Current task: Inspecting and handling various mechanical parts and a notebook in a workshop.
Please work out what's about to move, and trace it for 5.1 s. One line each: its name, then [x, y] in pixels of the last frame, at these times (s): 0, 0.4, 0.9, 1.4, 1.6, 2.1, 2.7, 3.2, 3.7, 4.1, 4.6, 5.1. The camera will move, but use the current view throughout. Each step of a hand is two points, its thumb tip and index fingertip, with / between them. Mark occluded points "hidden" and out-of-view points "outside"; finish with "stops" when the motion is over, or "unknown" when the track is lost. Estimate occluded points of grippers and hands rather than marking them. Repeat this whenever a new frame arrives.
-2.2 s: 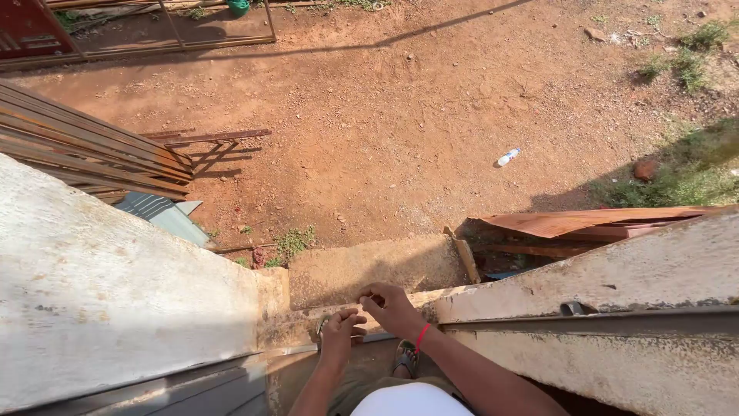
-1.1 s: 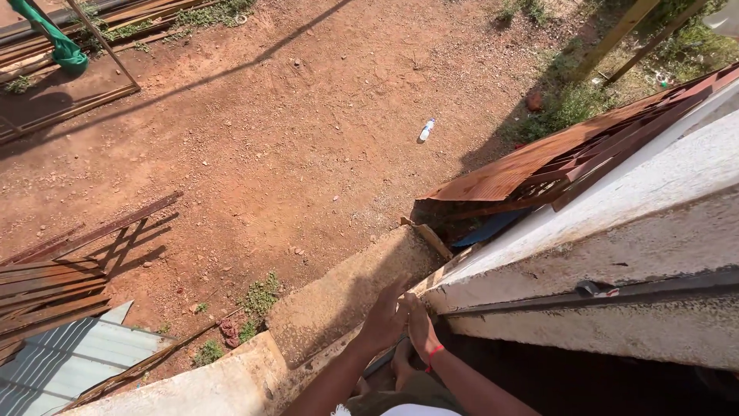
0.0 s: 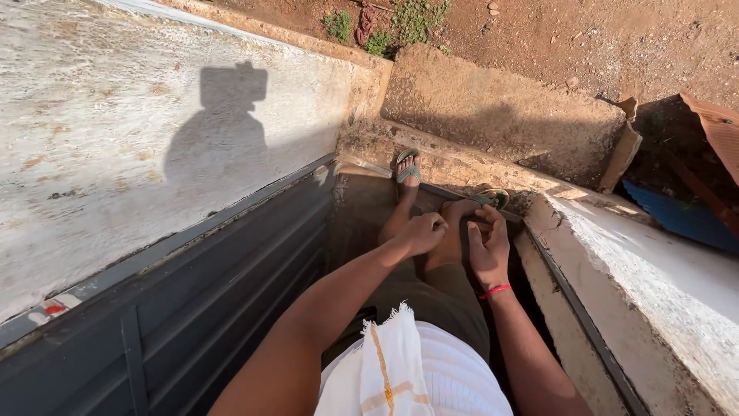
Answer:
left hand: [446, 228]/[443, 226] [453, 225]/[450, 225] [461, 207]/[461, 209] [485, 197]/[487, 196] [477, 202]/[481, 200] [472, 200]/[477, 200] [457, 194]/[462, 193] [469, 188]/[475, 187] [485, 189]/[496, 177] [487, 184]/[496, 174] [473, 180]/[482, 173] [461, 194]/[465, 185]
right hand: [473, 225]/[485, 208] [465, 230]/[473, 214] [467, 229]/[477, 217] [494, 212]/[501, 200] [494, 216]/[500, 208] [492, 214]/[502, 203] [482, 214]/[493, 203] [494, 199]/[497, 187] [505, 192]/[500, 181] [520, 206]/[509, 195] [528, 203]/[478, 188] [521, 182]/[489, 178]

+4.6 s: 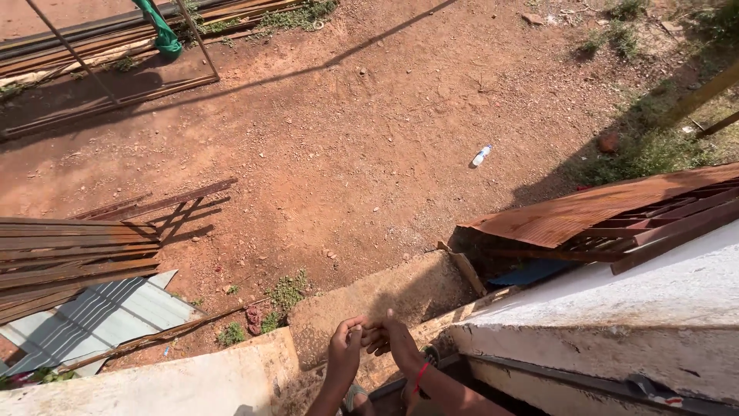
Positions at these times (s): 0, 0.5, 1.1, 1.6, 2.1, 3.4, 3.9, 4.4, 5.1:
left hand: [359, 326]/[363, 320] [362, 342]/[361, 335] [371, 331]/[371, 327] [359, 336]/[359, 330] [353, 321]/[357, 326] [359, 322]/[369, 323] [360, 320]/[363, 298] unknown
right hand: [391, 311]/[366, 329] [384, 308]/[372, 322] [391, 307]/[379, 320] [384, 307]/[370, 322] [391, 322]/[406, 295] [351, 329]/[357, 303] [359, 353]/[366, 333] [353, 339]/[359, 315] [458, 383]/[454, 350]

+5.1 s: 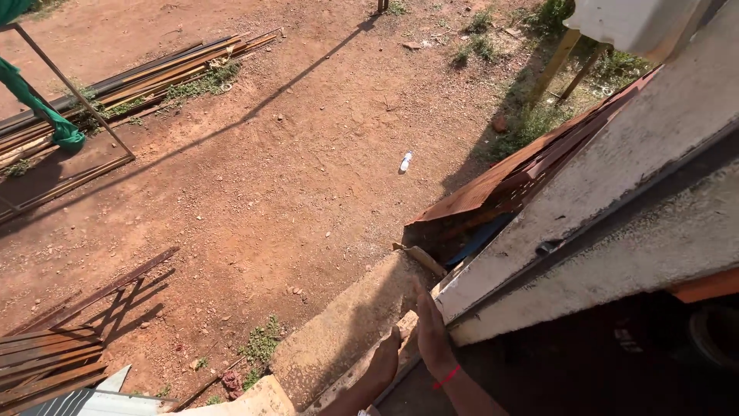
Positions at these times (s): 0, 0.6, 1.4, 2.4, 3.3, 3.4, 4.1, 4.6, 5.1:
left hand: [393, 328]/[406, 334] outside [421, 303]/[437, 305] [442, 343]/[435, 319] [493, 334]/[505, 333] [512, 349]/[524, 353] outside outside outside
right hand: [422, 299]/[414, 282] outside [439, 321]/[432, 305] [454, 342]/[445, 331] [522, 351]/[511, 347] [562, 370]/[543, 348] outside outside outside

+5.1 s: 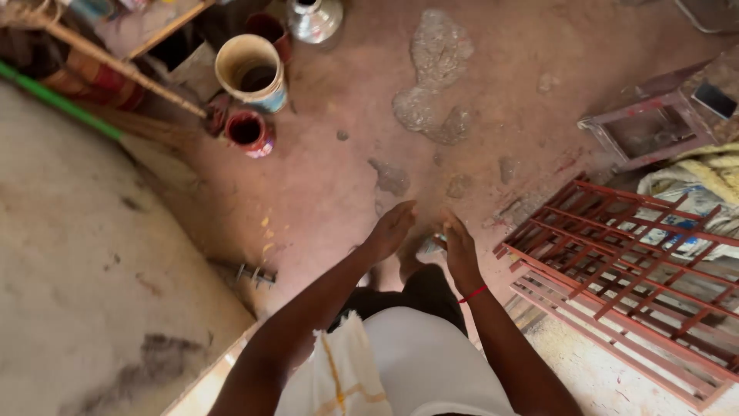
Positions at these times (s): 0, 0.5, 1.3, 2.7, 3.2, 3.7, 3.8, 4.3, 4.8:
left hand: [414, 213]/[416, 205] [482, 125]/[479, 114] outside outside outside outside outside outside outside
right hand: [449, 224]/[443, 210] [524, 137]/[516, 128] [607, 2]/[600, 1] outside outside outside outside outside outside

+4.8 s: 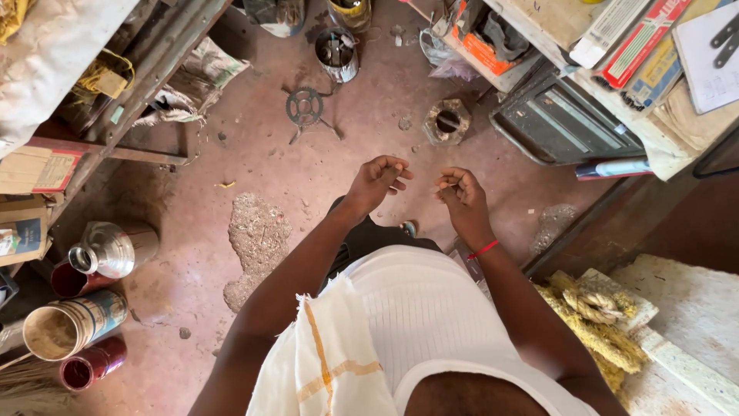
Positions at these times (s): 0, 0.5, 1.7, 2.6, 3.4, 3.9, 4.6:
small thin pale stick: [447, 187] [406, 197] hidden hidden hidden hidden hidden
left hand: [399, 166]/[407, 166] [361, 177]/[370, 176] [270, 171]/[282, 168] [274, 161]/[302, 151] [205, 238]/[225, 235] [214, 325]/[222, 301] [217, 364]/[212, 348]
right hand: [442, 184]/[443, 172] [401, 195]/[400, 184] [307, 181]/[303, 176] [289, 197]/[302, 162] [197, 217]/[195, 205] [211, 320]/[210, 316] [213, 353]/[216, 355]

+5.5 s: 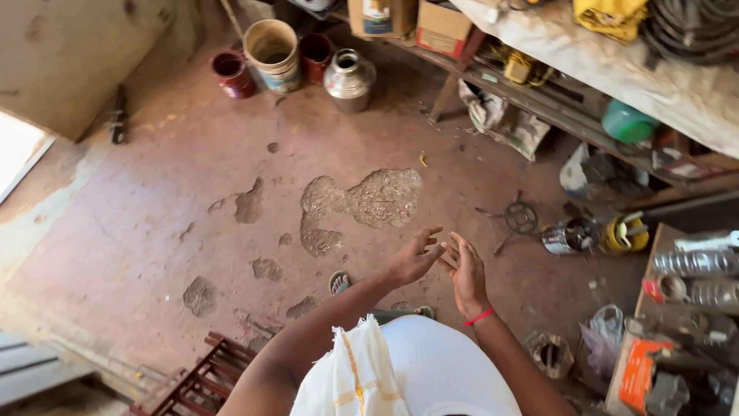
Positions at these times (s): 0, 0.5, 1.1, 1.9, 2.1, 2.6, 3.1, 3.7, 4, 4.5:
small thin pale stick: hidden hidden hidden hidden hidden [458, 245] [469, 251] [481, 269] [485, 274] [507, 294]
left hand: [444, 245]/[439, 227] [466, 256]/[460, 235] [456, 245]/[451, 226] [460, 244]/[458, 231] [460, 245]/[459, 233] [464, 248]/[464, 234] [478, 254]/[474, 251] [478, 271]/[482, 264] [482, 275]/[488, 270] [506, 291]/[508, 289]
right hand: [465, 243]/[453, 234] [485, 254]/[473, 243] [477, 245]/[464, 233] [466, 245]/[458, 231] [465, 244]/[458, 231] [471, 247]/[465, 235] [488, 256]/[479, 256] [481, 271]/[488, 268] [486, 277]/[491, 274] [509, 296]/[511, 293]

